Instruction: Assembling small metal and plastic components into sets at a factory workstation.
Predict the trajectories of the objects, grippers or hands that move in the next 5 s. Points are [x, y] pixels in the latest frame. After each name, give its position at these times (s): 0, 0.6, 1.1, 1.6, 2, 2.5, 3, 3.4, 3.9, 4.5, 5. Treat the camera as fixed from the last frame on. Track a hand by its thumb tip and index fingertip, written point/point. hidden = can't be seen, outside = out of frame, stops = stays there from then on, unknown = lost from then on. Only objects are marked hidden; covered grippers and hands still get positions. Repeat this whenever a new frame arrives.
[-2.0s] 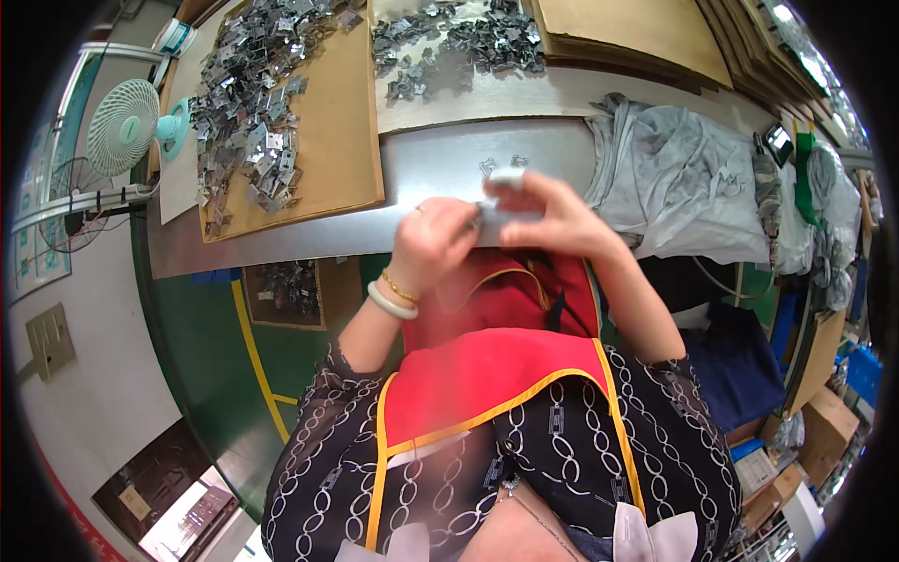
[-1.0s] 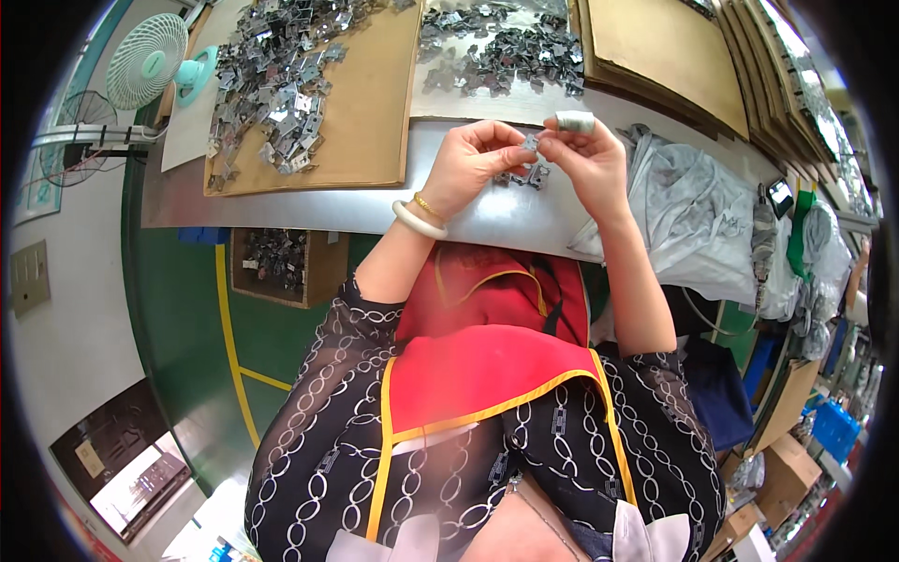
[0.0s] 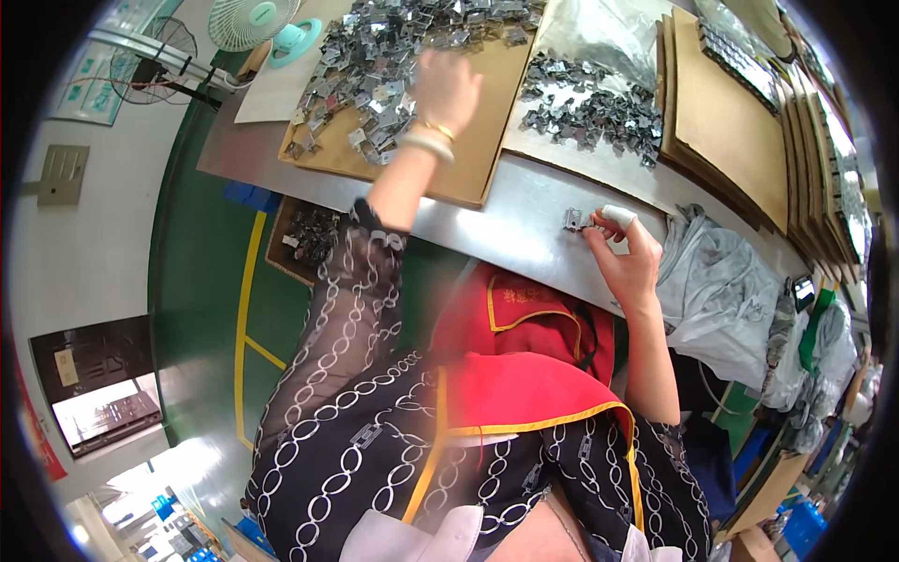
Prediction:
small metal clip: [587, 225] [585, 222] [595, 207] [588, 202] [586, 199] [593, 204] [587, 250] [575, 282] [550, 211] hidden hidden
metal bracket plate: hidden [470, 105] [509, 137] [577, 199] [581, 202] [589, 206] [585, 251] [574, 283] [550, 211] hidden hidden
small metal clip: hidden hidden hidden hidden hidden hidden hidden hidden [615, 145] [612, 192] [590, 204]
left hand: [476, 80]/[470, 74] [476, 97]/[476, 92] [514, 146]/[515, 115] [574, 215]/[580, 192] [575, 216]/[583, 196] [578, 220]/[589, 204] [578, 258]/[593, 250] [560, 289]/[579, 279] [560, 215]/[549, 199] [606, 206]/[603, 192] [579, 206]/[580, 199]
right hand: [591, 230]/[601, 209] [591, 230]/[602, 211] [602, 210]/[614, 196] [590, 205]/[617, 191] [589, 207]/[609, 189] [593, 212]/[604, 192] [577, 257]/[582, 236] [561, 288]/[567, 267] [611, 155]/[618, 143] [615, 205]/[619, 192] [603, 212]/[614, 193]

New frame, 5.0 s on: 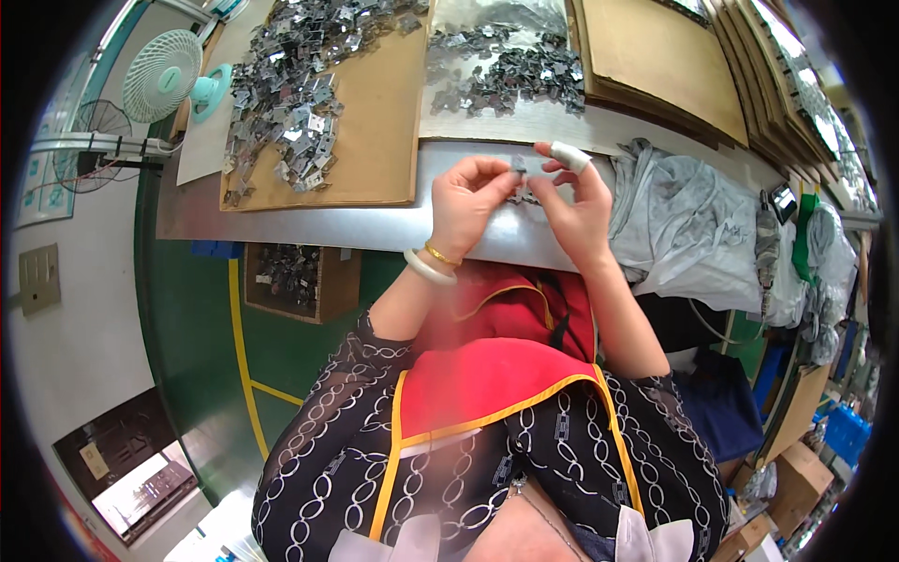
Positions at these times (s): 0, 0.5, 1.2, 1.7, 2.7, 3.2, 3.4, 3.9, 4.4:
small metal clip: [520, 170] [522, 203] [536, 198] [539, 194] [537, 180] [536, 172] [534, 173] stops
metal bracket plate: hidden hidden hidden [384, 139] [465, 160] [526, 180] stops
left hand: [509, 175]/[509, 168] [468, 178]/[475, 170] [375, 117]/[378, 104] [389, 145]/[376, 128] [528, 193]/[524, 169] [525, 195]/[528, 174] [525, 195]/[528, 175] stops
right hand: [535, 175]/[541, 152] [533, 207]/[532, 186] [540, 204]/[545, 185] [541, 203]/[548, 185] [548, 178]/[565, 162] [542, 181]/[554, 164] [540, 180]/[549, 162] [537, 183]/[547, 169] [537, 186]/[543, 170]

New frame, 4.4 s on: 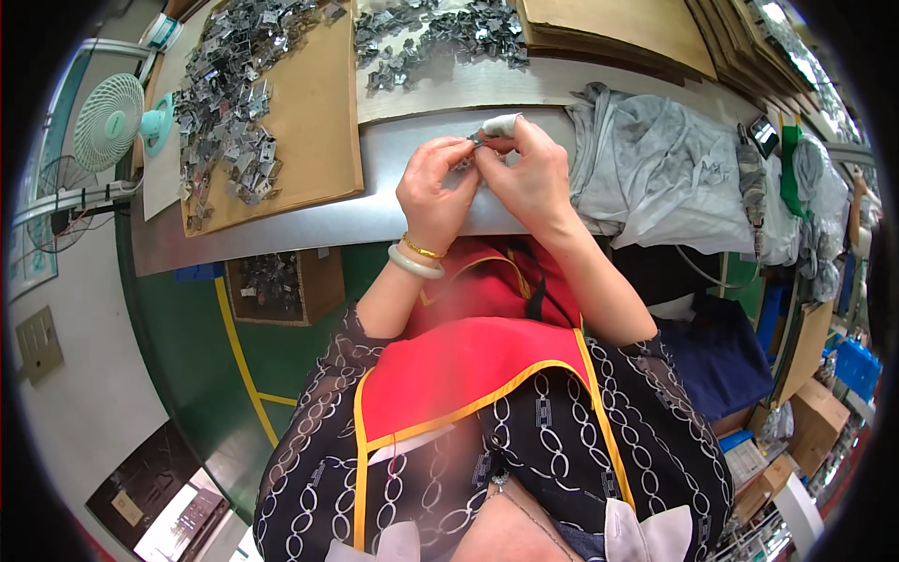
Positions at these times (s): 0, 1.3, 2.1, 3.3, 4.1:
small metal clip: [476, 139] hidden [440, 161] [452, 161] [452, 161]
metal bracket plate: [473, 142] hidden [440, 161] [452, 161] [452, 161]
cardboard sheet with rows of brackets: [615, 25] [615, 25] [615, 25] outside outside
left hand: [477, 162]/[470, 145] [483, 250]/[486, 244] [441, 198]/[435, 185] [449, 181]/[442, 158] [446, 184]/[442, 158]
right hand: [486, 149]/[490, 131] [519, 236]/[518, 209] [563, 164]/[561, 148] [599, 29]/[605, 17] [581, 29]/[581, 22]

